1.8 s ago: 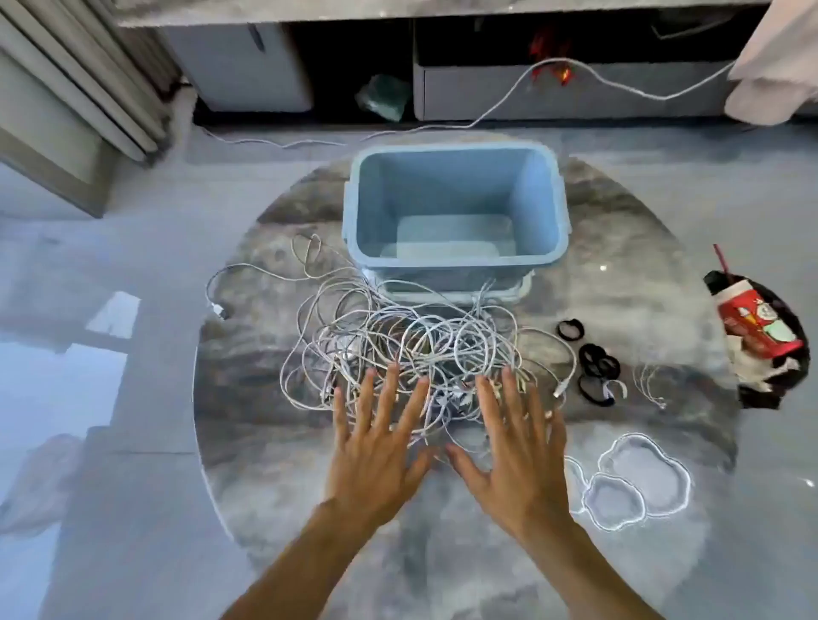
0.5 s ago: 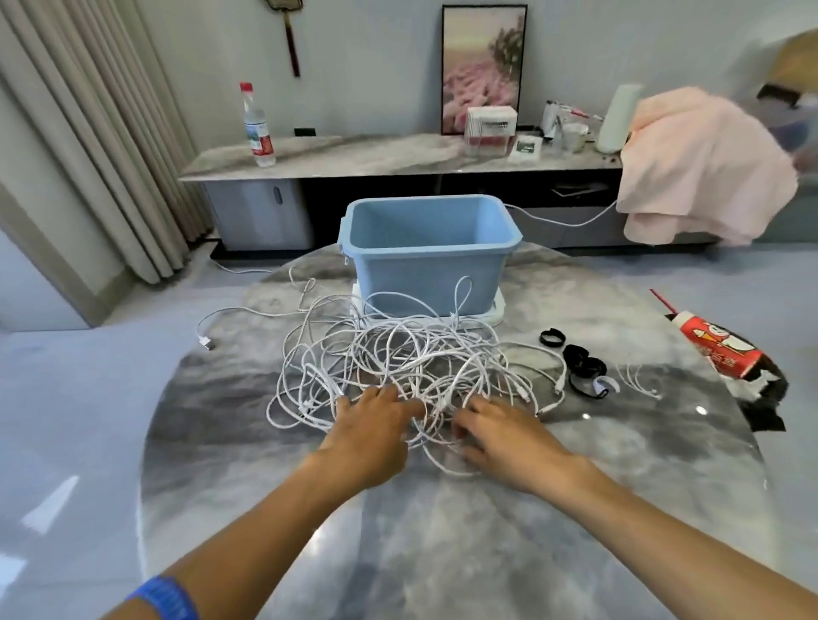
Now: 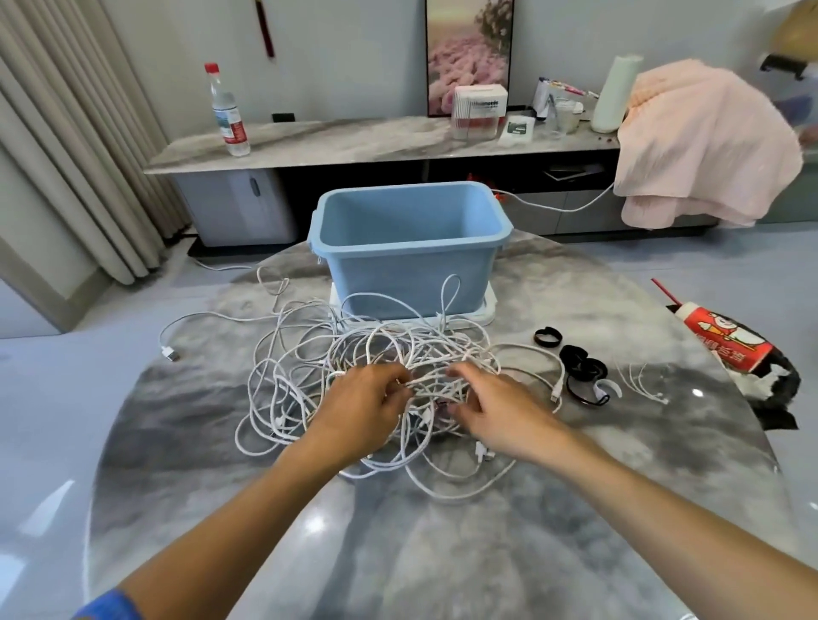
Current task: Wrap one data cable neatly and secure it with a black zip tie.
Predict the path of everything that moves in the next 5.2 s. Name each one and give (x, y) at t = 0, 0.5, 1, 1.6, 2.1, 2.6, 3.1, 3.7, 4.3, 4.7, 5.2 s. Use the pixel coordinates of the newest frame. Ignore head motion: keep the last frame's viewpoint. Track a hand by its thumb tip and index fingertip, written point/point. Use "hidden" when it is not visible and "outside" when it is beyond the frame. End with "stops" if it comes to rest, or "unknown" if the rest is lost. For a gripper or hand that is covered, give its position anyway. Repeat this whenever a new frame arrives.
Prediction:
white data cable: hidden (423, 343) (460, 297) (459, 267) (436, 329) (480, 266) (424, 322) (416, 299) (465, 276) (400, 295) (422, 347)
tangled bunch of white cables: (396, 390) (385, 403) (383, 393) (377, 412) stops
left hand: (411, 387)/(415, 376) (406, 343)/(407, 361) (403, 319)/(416, 316) (400, 326)/(384, 355) (442, 325)/(416, 350) (365, 304)/(368, 339) (417, 322)/(399, 344) (389, 307)/(392, 355) (385, 317)/(379, 372) (330, 262)/(331, 270) (420, 329)/(433, 365)
right hand: (445, 410)/(435, 379) (445, 341)/(447, 357) (506, 294)/(507, 320) (541, 342)/(535, 265) (434, 343)/(434, 335) (590, 323)/(595, 313) (441, 320)/(430, 315) (532, 332)/(528, 266) (539, 251)/(519, 267) (456, 355)/(458, 368) (433, 332)/(439, 345)

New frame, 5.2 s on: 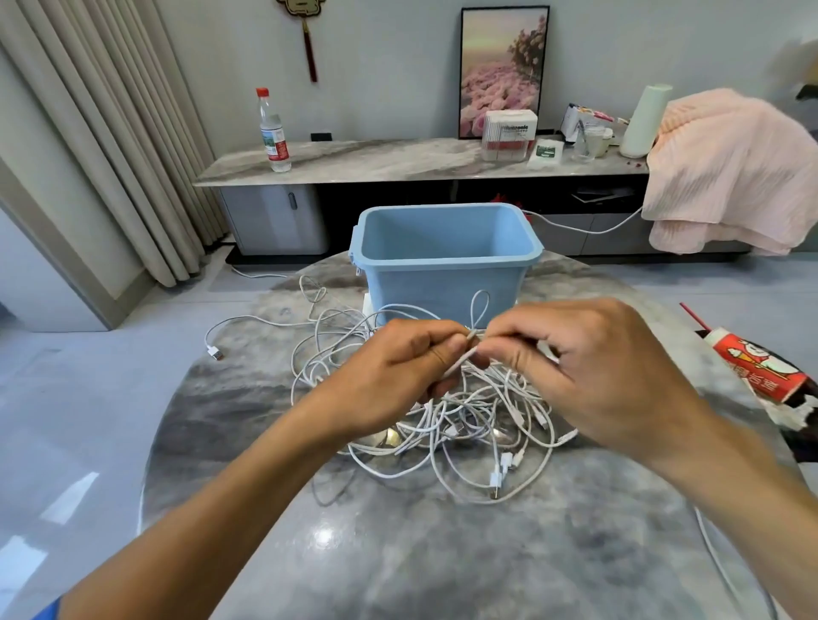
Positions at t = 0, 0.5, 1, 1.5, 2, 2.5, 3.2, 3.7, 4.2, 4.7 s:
white data cable: (468, 353) (463, 317) (468, 317) (467, 328) (470, 323) (423, 329) (460, 323) (459, 333) (480, 354) (415, 304)
left hand: (464, 337)/(476, 370) (453, 321)/(479, 348) (455, 313)/(463, 338) (457, 322)/(466, 353) (465, 319)/(480, 357) (425, 309)/(443, 319) (457, 319)/(477, 328) (458, 332)/(470, 344) (475, 341)/(485, 382) (417, 289)/(442, 289)
right hand: (481, 339)/(483, 352) (491, 308)/(479, 323) (493, 308)/(490, 327) (472, 329)/(455, 334) (493, 302)/(477, 317) (443, 400)/(430, 382) (486, 318)/(463, 329) (435, 380)/(451, 392) (489, 339)/(507, 312) (416, 381)/(414, 419)

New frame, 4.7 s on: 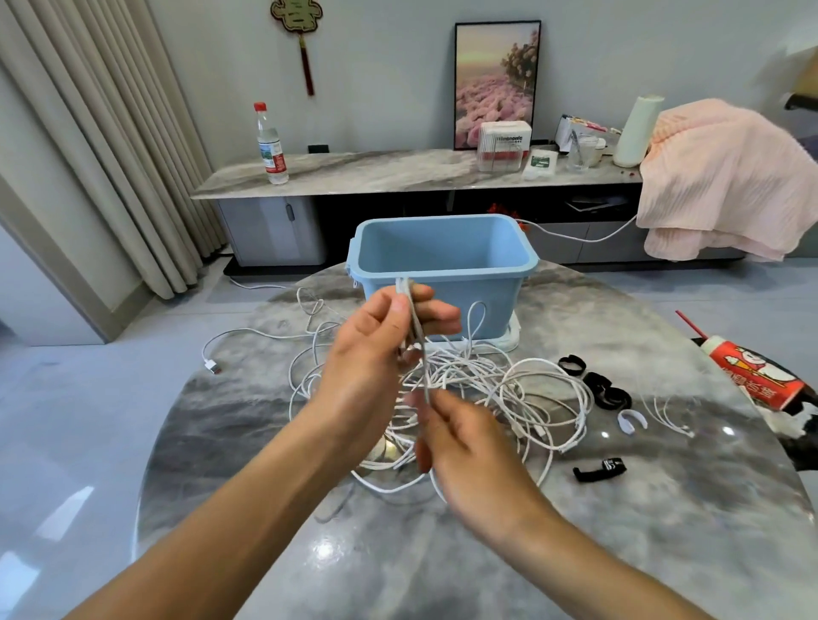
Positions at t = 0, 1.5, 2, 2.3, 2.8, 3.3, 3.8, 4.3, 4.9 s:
white data cable: (412, 320) (481, 381) (489, 371) (466, 354) (418, 321) (443, 334) (484, 354) (422, 332) (475, 376)
left hand: (413, 305)/(438, 305) (476, 369)/(508, 380) (480, 357)/(517, 376) (458, 343)/(497, 360) (421, 306)/(443, 313) (440, 326)/(462, 337) (465, 329)/(506, 364) (423, 314)/(447, 321) (479, 347)/(503, 396)
right hand: (414, 397)/(412, 435) (487, 342)/(515, 346) (502, 314)/(508, 333) (490, 309)/(484, 345) (430, 395)/(406, 393) (454, 384)/(469, 403) (499, 320)/(490, 321) (415, 408)/(414, 426) (488, 357)/(532, 333)

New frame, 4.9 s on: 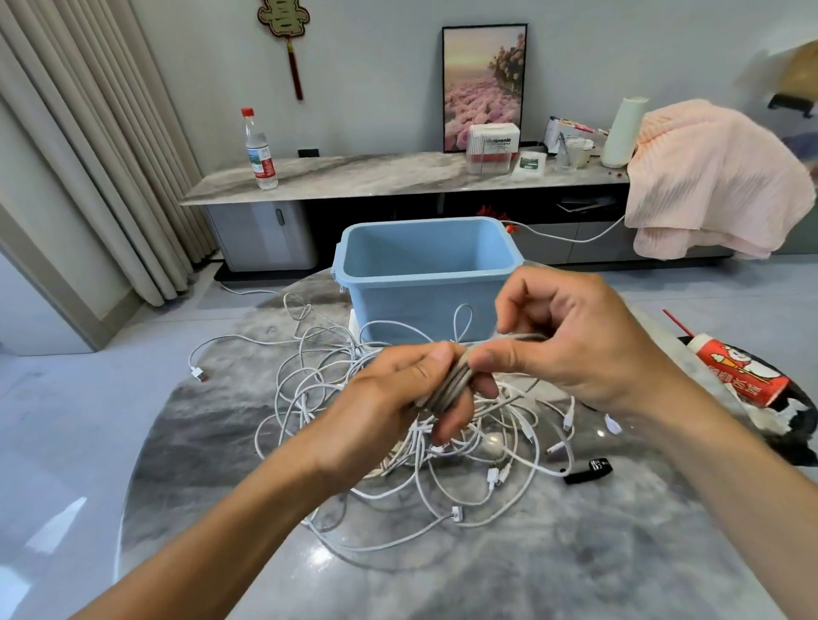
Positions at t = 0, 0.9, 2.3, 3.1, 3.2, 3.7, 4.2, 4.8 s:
white data cable: (450, 381) (397, 330) (363, 315) (426, 351) (407, 334) (410, 341) (455, 372) (337, 309)
left hand: (453, 352)/(480, 401) (393, 322)/(421, 335) (377, 309)/(401, 315) (401, 311)/(453, 343) (380, 302)/(427, 324) (413, 331)/(432, 359) (438, 333)/(481, 379) (321, 276)/(363, 278)
right hand: (459, 362)/(506, 337) (391, 408)/(403, 420) (390, 410)/(415, 429) (458, 336)/(440, 340) (442, 350)/(419, 343) (414, 395)/(437, 402) (486, 318)/(508, 330) (381, 435)/(380, 455)

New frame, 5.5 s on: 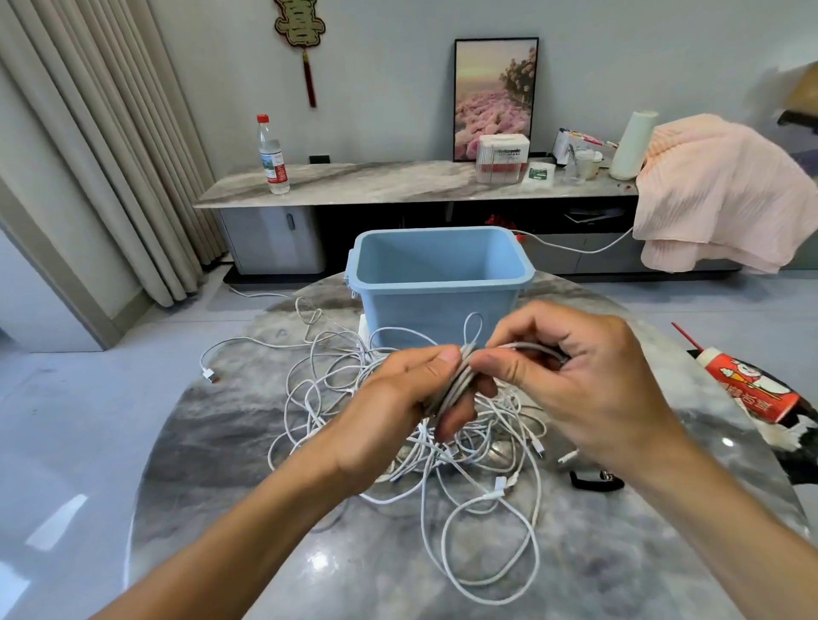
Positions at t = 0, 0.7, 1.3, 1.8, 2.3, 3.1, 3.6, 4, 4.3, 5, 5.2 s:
white data cable: (455, 381) (442, 367) (423, 381) (436, 389) (447, 415) (415, 406) (416, 398) (434, 404) (439, 414) (448, 413) (446, 415)
black cable tie strap: (597, 482) (597, 482) (597, 482) (597, 482) (597, 482) (597, 482) (594, 458) (522, 414) (489, 439) (489, 398) (473, 409)
left hand: (459, 353)/(484, 400) (434, 342)/(460, 371) (412, 330)/(435, 354) (421, 322)/(481, 344) (469, 362)/(491, 387) (428, 361)/(444, 381) (427, 352)/(446, 373) (462, 352)/(466, 367) (494, 415)/(481, 379) (431, 342)/(488, 391) (435, 346)/(482, 406)
right hand: (471, 355)/(487, 358) (477, 373)/(466, 360) (447, 376)/(423, 375) (459, 380)/(431, 369) (453, 410)/(455, 411) (581, 377)/(573, 377) (605, 497)/(604, 480) (532, 391)/(540, 398) (516, 387)/(519, 385) (494, 431)/(522, 419) (479, 438)/(517, 432)

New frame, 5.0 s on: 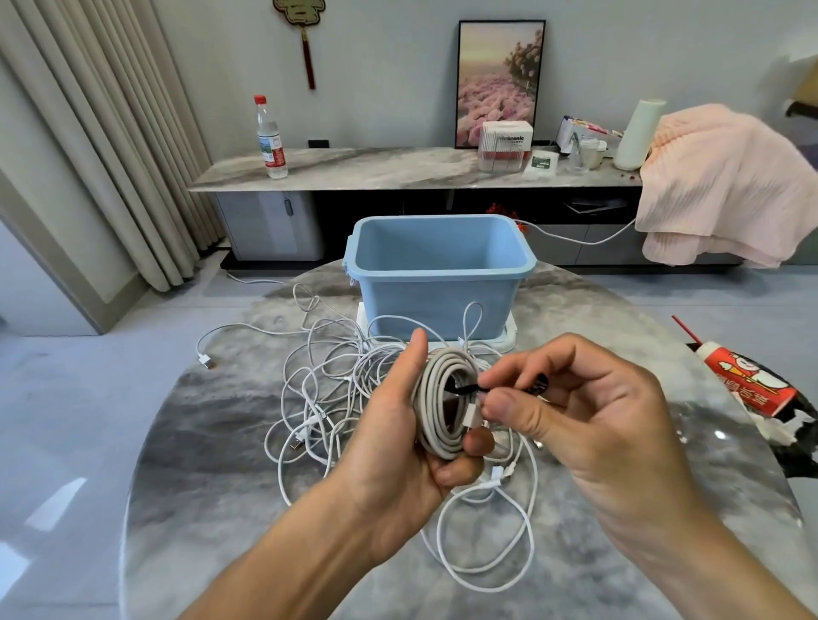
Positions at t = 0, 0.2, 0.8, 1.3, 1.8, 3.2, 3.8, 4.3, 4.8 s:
white data cable: (446, 403) (444, 404) (457, 410) (460, 416) (467, 433) (474, 446) (480, 450) (482, 452) (474, 453)
black cable tie strap: (492, 387) (473, 398) (483, 406) (500, 391) (531, 391) (536, 405) (574, 421) (522, 452) (504, 474)
left hand: (430, 330)/(488, 380) (434, 334)/(481, 396) (446, 338)/(505, 364) (460, 347)/(515, 355) (488, 377)/(520, 414) (506, 404)/(504, 410) (533, 446)/(507, 431) (528, 471)/(511, 432) (528, 479)/(495, 436)
right hand: (494, 421)/(522, 409) (478, 428)/(517, 422) (462, 420)/(513, 425) (515, 430)/(525, 406) (521, 411)/(546, 410) (541, 381)/(550, 381) (545, 395)/(571, 389) (511, 417)/(523, 401) (491, 422)/(482, 428)

